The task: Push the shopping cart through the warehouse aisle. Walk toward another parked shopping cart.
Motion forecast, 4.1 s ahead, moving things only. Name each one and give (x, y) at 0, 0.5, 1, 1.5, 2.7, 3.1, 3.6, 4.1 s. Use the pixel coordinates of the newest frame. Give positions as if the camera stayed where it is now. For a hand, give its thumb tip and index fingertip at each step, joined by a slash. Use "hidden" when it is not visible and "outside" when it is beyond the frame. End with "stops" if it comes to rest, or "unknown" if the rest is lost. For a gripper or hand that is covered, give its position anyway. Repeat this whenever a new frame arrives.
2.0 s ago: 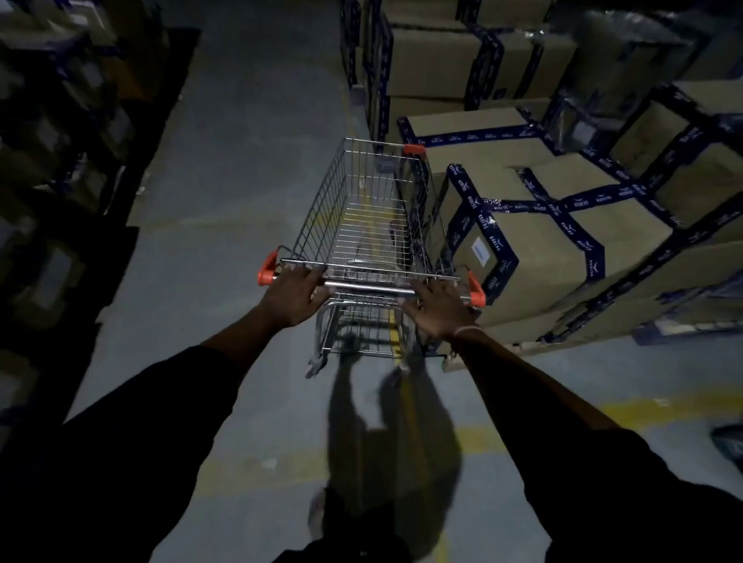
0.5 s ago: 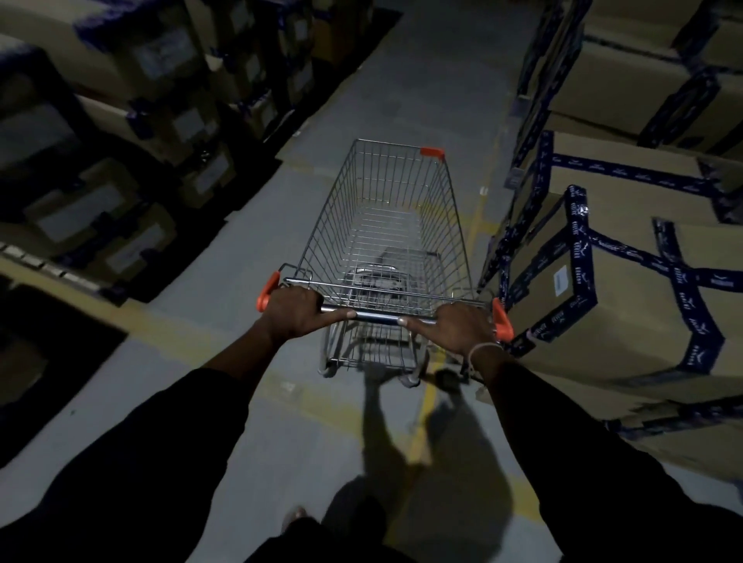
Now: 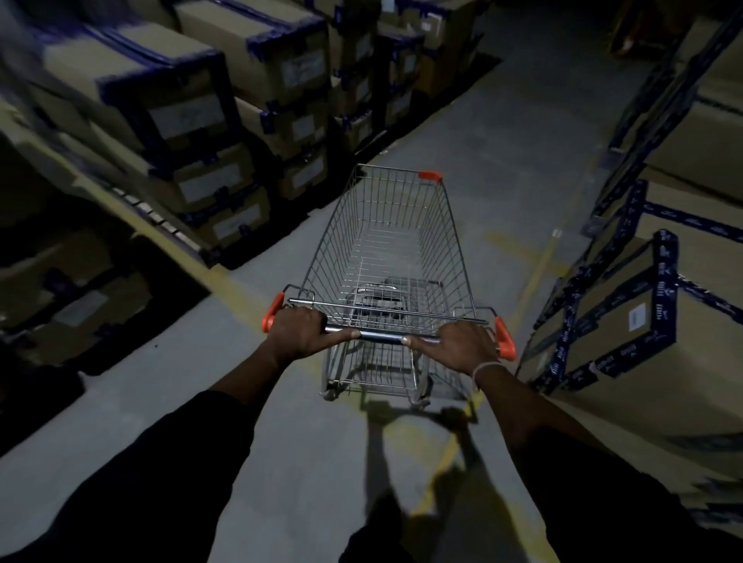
wire shopping cart with one orange front corner: (387, 269) (276, 308) (153, 377) (35, 452) outside outside outside hidden
left hand: (352, 335)/(302, 340) (213, 438)/(149, 467) outside outside outside outside unknown
right hand: (405, 340)/(451, 355) (280, 422)/(335, 420) (151, 538)/(234, 494) outside outside outside unknown

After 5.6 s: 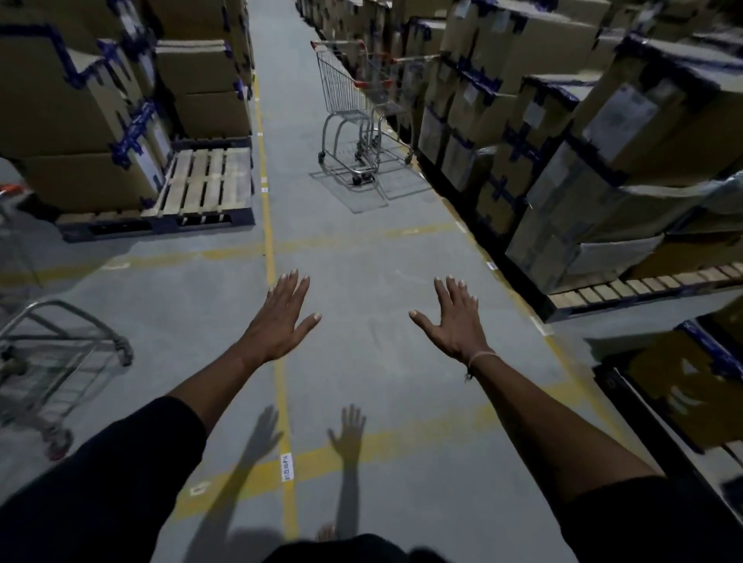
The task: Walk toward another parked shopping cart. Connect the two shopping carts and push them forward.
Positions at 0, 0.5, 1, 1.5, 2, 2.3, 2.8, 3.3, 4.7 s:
left hand: (318, 314)/(305, 277) (320, 216)/(310, 195) (323, 147)/(311, 134) (307, 110)/(300, 103) (302, 88)/(296, 81) (302, 71)/(295, 66) (296, 66)/(291, 59) (286, 43)/(284, 39) (324, 37)/(332, 29)
right hand: (413, 312)/(439, 279) (392, 217)/(411, 200) (375, 141)/(389, 133) (351, 107)/(365, 104) (339, 93)/(350, 87) (337, 76)/(347, 73) (325, 65)/(334, 61) (307, 49)/(319, 47) (329, 42)/(329, 41)

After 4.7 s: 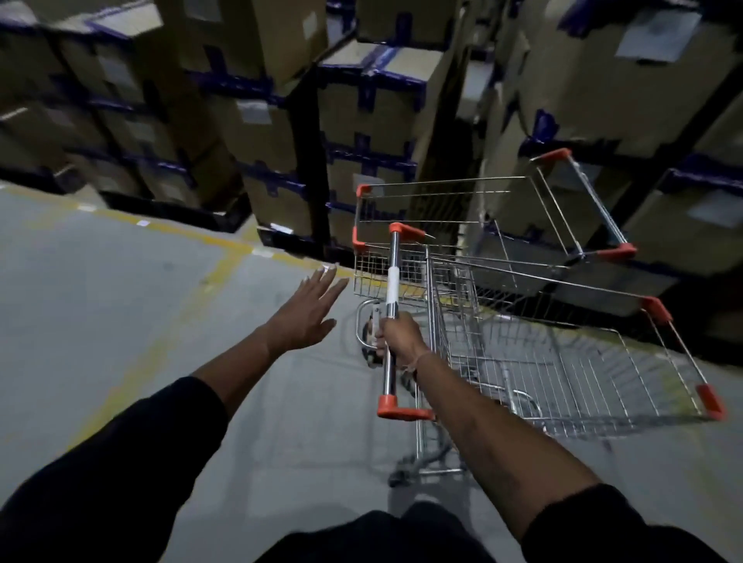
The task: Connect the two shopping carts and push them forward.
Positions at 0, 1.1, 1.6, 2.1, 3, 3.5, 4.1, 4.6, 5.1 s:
wire shopping cart with white handle label: (517, 354) (517, 371) (536, 386) (613, 447) outside outside outside outside outside
left hand: (333, 318)/(342, 276) (375, 288)/(384, 279) (399, 300)/(414, 292) (466, 351)/(484, 344) outside/(724, 425) outside outside outside outside
right hand: (383, 327)/(380, 324) (382, 306)/(385, 342) (407, 321)/(403, 372) (483, 384)/(484, 446) outside outside outside outside outside

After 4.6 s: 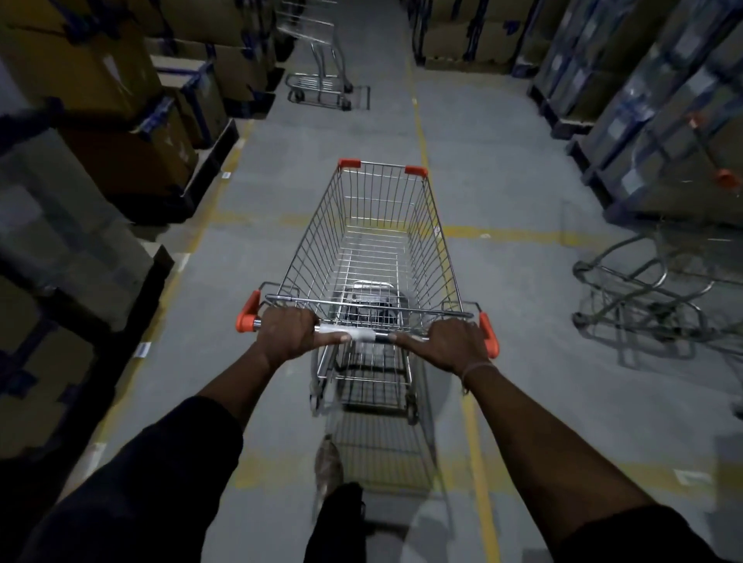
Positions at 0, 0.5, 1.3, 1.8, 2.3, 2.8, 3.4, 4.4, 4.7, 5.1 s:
wire shopping cart with white handle label: (371, 261) (376, 197) (380, 132) (373, 104) (371, 83) (363, 68) (343, 54) (307, 41) (303, 39) (294, 37)
left hand: (342, 338)/(297, 339) (353, 213)/(320, 220) (368, 113)/(344, 123) (362, 75)/(341, 86) (361, 50)/(342, 60) (366, 26)/(349, 38) (362, 13)/(345, 24) outside/(339, 3) outside/(344, 0) outside
right hand: (392, 337)/(438, 354) (387, 207)/(421, 231) (392, 106)/(417, 124) (382, 71)/(404, 87) (378, 43)/(398, 59) (380, 25)/(397, 40) (373, 9)/(388, 16) outside outside outside

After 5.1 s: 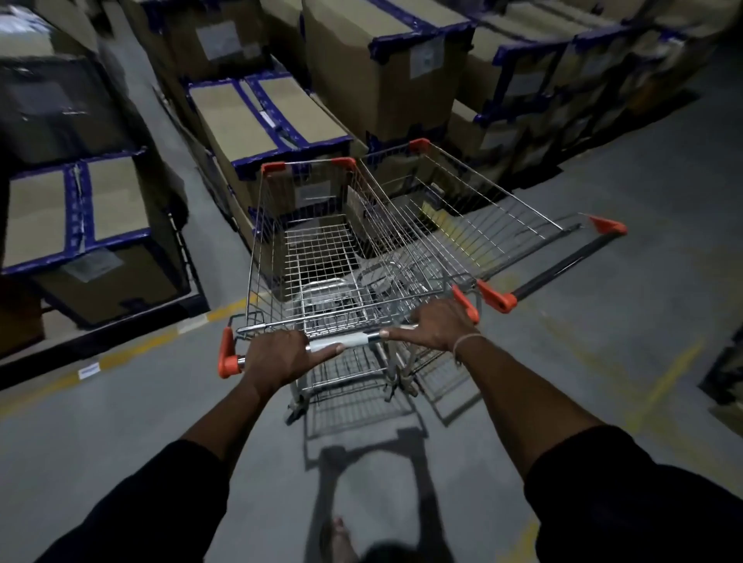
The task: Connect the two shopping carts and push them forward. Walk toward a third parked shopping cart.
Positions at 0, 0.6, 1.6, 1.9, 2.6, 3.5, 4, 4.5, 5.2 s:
left hand: (339, 350)/(292, 361) (365, 341)/(318, 360) (272, 437)/(219, 411) outside unknown
right hand: (381, 329)/(413, 333) (402, 318)/(433, 323) (342, 368)/(337, 318) (160, 479)/(162, 392) outside unknown

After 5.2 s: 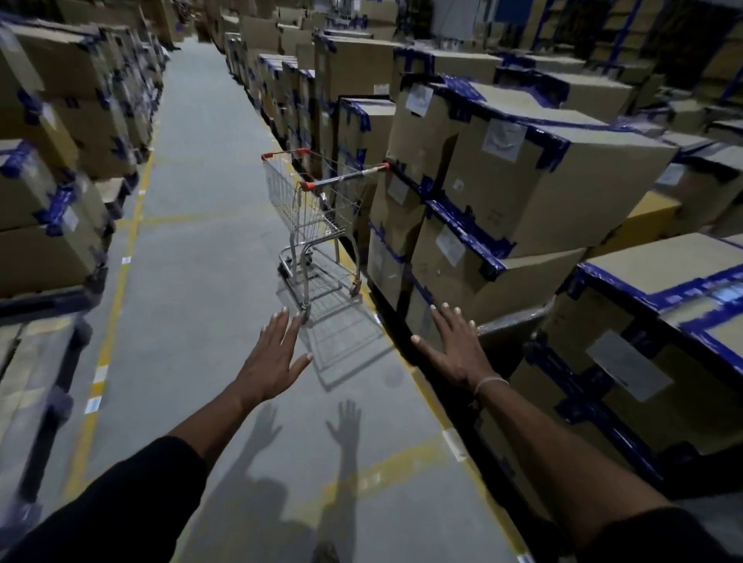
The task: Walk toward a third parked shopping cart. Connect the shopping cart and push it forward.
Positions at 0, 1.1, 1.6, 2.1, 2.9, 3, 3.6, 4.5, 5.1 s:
wire shopping cart with chrome handle: (316, 218) (316, 218) (316, 218) (307, 212) (266, 215) (260, 218) (210, 241) (135, 308) (128, 381)
left hand: (312, 351)/(298, 317) (355, 191)/(343, 178) (343, 176)/(335, 162) (334, 176)/(321, 185) (299, 176)/(285, 192) (293, 179)/(278, 195) (264, 195)/(252, 217) (258, 222)/(257, 252) (274, 242)/(285, 272)
right hand: (417, 335)/(435, 306) (385, 180)/(393, 169) (363, 175)/(367, 162) (354, 167)/(361, 176) (320, 178)/(333, 178) (315, 178)/(329, 178) (283, 191)/(297, 186) (262, 210)/(264, 206) (262, 230)/(252, 224)

